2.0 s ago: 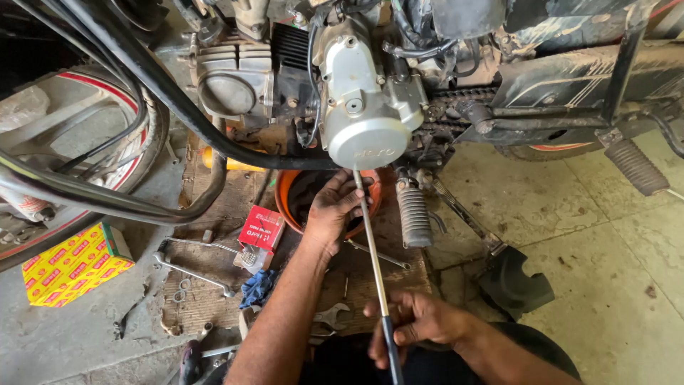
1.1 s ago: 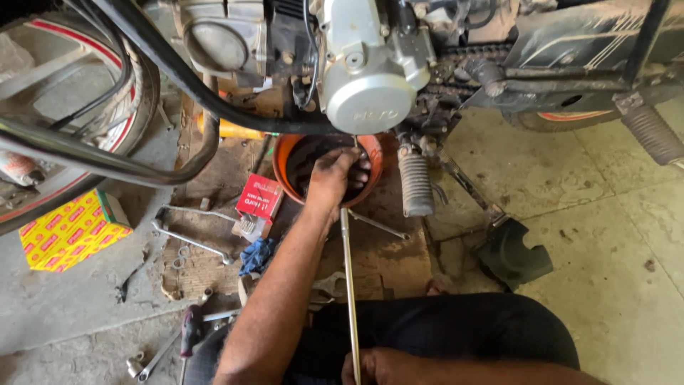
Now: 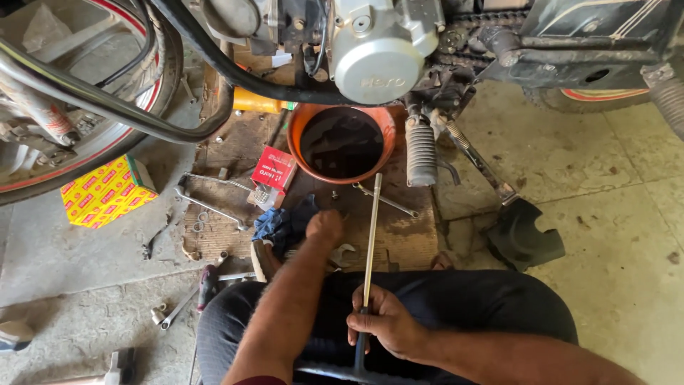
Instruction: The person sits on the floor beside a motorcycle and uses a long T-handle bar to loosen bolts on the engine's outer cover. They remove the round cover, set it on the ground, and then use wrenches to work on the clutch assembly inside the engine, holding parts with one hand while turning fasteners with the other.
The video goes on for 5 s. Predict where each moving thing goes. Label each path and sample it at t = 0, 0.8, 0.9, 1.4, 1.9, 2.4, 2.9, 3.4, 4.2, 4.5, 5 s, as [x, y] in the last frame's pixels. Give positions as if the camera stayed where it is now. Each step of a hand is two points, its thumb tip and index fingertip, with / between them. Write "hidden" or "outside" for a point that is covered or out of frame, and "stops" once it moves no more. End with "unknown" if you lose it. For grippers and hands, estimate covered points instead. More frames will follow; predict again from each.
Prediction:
long T-handle socket wrench with blue grip: [368, 280] [372, 270] [377, 260] [389, 246] [407, 231] [416, 221] [431, 225] [407, 225] [412, 232] [404, 230] [397, 235]
left hand: [337, 223]/[337, 224] [350, 179]/[355, 180] [371, 181]/[363, 165] [390, 134]/[394, 124] [405, 114]/[403, 112] [417, 154]/[407, 141] [498, 310]/[486, 293] [467, 317]/[443, 326] [349, 264]/[368, 261] [356, 209]/[353, 188] [403, 163]/[397, 156]
right hand: [350, 317]/[357, 308] [365, 291]/[359, 267] [370, 290]/[366, 256] [411, 297]/[378, 244] [426, 252]/[404, 230] [422, 246]/[414, 217] [442, 268]/[403, 273] [399, 319]/[387, 308] [420, 278]/[391, 262] [407, 279]/[380, 262] [425, 284]/[387, 255]

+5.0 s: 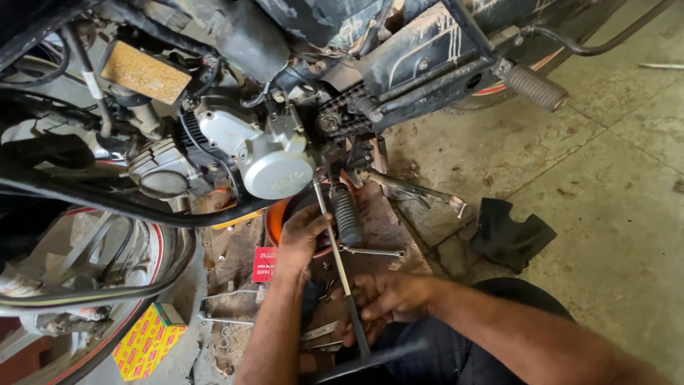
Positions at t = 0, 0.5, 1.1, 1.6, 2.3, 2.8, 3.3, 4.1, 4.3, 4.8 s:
long T-handle socket wrench with blue grip: [342, 276] [344, 272] [348, 268] [347, 268] [348, 265] [348, 272] [339, 336] [353, 263] [349, 258] [351, 252]
left hand: [329, 215]/[330, 209] [303, 202]/[305, 178] [305, 202]/[322, 177] [309, 202]/[318, 177] [299, 201]/[314, 183] [315, 199]/[318, 187] [291, 231]/[289, 224] [325, 281]/[319, 278] [322, 270]/[314, 265] [368, 339]/[353, 308]
right hand: [364, 312]/[334, 298] [360, 314]/[343, 306] [363, 305]/[337, 296] [365, 303]/[343, 296] [361, 303]/[338, 295] [364, 319]/[352, 312] outside [363, 312]/[328, 282] [363, 297]/[323, 271] [366, 277]/[316, 262]

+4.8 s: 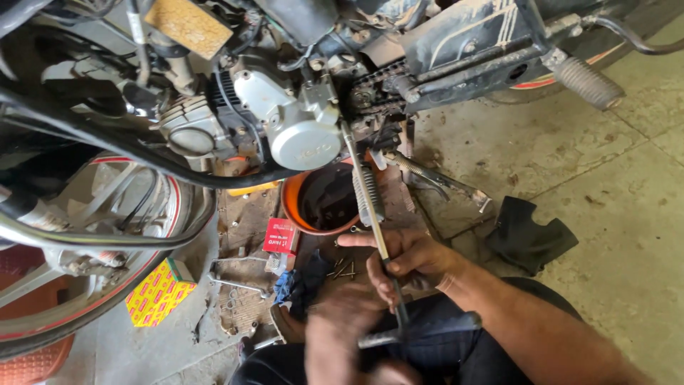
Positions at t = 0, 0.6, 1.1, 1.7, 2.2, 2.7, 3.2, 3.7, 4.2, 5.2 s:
long T-handle socket wrench with blue grip: [379, 237] [374, 225] [386, 219] [368, 238] [380, 237] [379, 235] [384, 242] [385, 231] [385, 232] [380, 237]
left hand: [390, 328]/[376, 294] [471, 310]/[474, 249] [488, 327]/[475, 285] [336, 345]/[365, 360] [396, 333]/[390, 319] [349, 218]/[348, 202] [367, 170]/[373, 172] [362, 168]/[374, 170] [364, 168]/[370, 176] [357, 165]/[371, 163]
right hand: [394, 266]/[340, 243] [400, 299]/[365, 269] [409, 327]/[388, 316] [396, 334]/[405, 333] [404, 288]/[373, 290] [398, 276]/[352, 260] [400, 277]/[367, 263] [406, 272]/[379, 256] [407, 254]/[383, 255] [403, 283]/[358, 260]

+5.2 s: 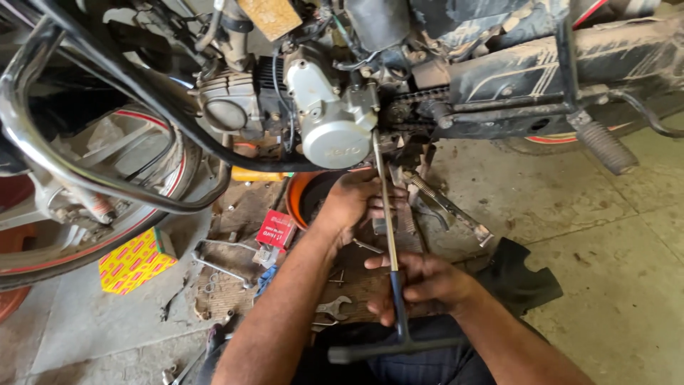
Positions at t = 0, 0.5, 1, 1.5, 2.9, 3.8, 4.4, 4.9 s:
long T-handle socket wrench with blue grip: [391, 248] [395, 249] [397, 251] [396, 254] [362, 298] [405, 231] [415, 239] [394, 240]
left hand: [380, 177]/[392, 177] [368, 157]/[384, 142] [371, 169]/[375, 151] [369, 173]/[370, 155] [318, 280]/[316, 271] [320, 260]/[320, 248] [524, 349]/[543, 308] [395, 366]/[384, 364]
right hand: [411, 294]/[367, 265] [419, 290]/[401, 279] [415, 282]/[380, 273] [411, 297]/[368, 270] outside/[370, 373] [418, 270]/[363, 235] unknown

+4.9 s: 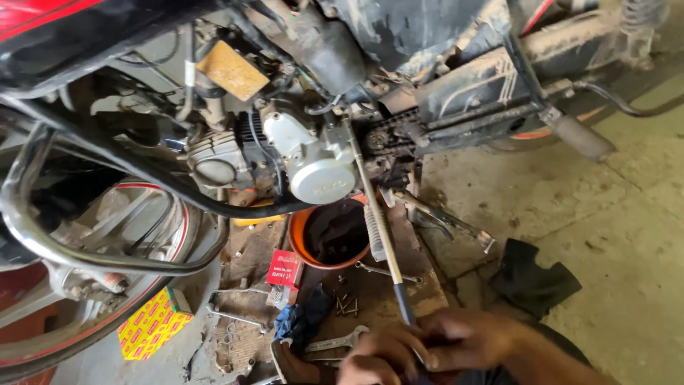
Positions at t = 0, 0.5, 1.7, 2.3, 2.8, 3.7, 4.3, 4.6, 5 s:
long T-handle socket wrench with blue grip: [389, 255] [390, 248] [393, 256] [397, 249] [400, 257] [400, 258] [384, 278] [388, 278] [391, 275]
left hand: [401, 377]/[394, 376] [333, 308]/[330, 290] [355, 166]/[364, 147] [358, 174]/[363, 153] [353, 169]/[362, 152] [353, 165]/[366, 146] [352, 161]/[365, 141] [359, 159]/[369, 142] [380, 161]/[351, 131]
right hand: [431, 359]/[421, 352] [412, 297]/[388, 296] [422, 303]/[400, 292] [420, 296]/[379, 278] [424, 295]/[408, 292] [414, 288]/[374, 269] [408, 369]/[377, 343] [413, 362]/[380, 338] [415, 362]/[380, 336]

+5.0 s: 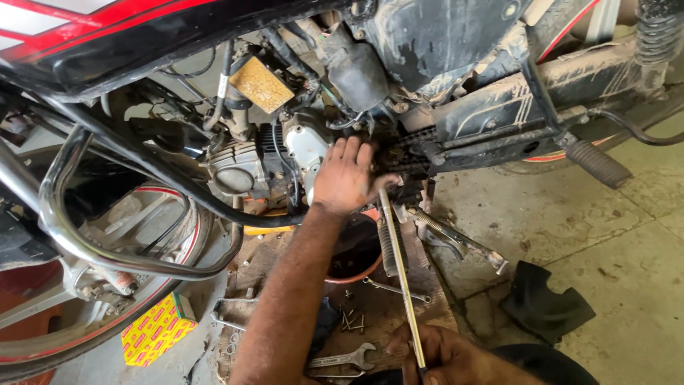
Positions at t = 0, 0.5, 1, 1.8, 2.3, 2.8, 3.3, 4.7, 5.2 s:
long T-handle socket wrench with blue grip: [405, 289] [406, 291] [365, 311] [364, 260] [347, 262] [360, 262] [357, 257] [362, 266] [363, 262]
left hand: [392, 175]/[365, 145] [381, 210]/[374, 199] [356, 329]/[352, 327] [337, 298]/[330, 295] [277, 312]/[277, 290] [468, 355]/[473, 290] [390, 357]/[402, 331] [329, 321]/[322, 305] [331, 321]/[324, 311]
right hand: [432, 378]/[394, 351] outside/[396, 363] outside/[365, 360] [376, 281]/[341, 258] [353, 285]/[326, 257] [394, 312]/[345, 297] [384, 348]/[365, 349] [384, 300]/[337, 285] [383, 295]/[357, 291]

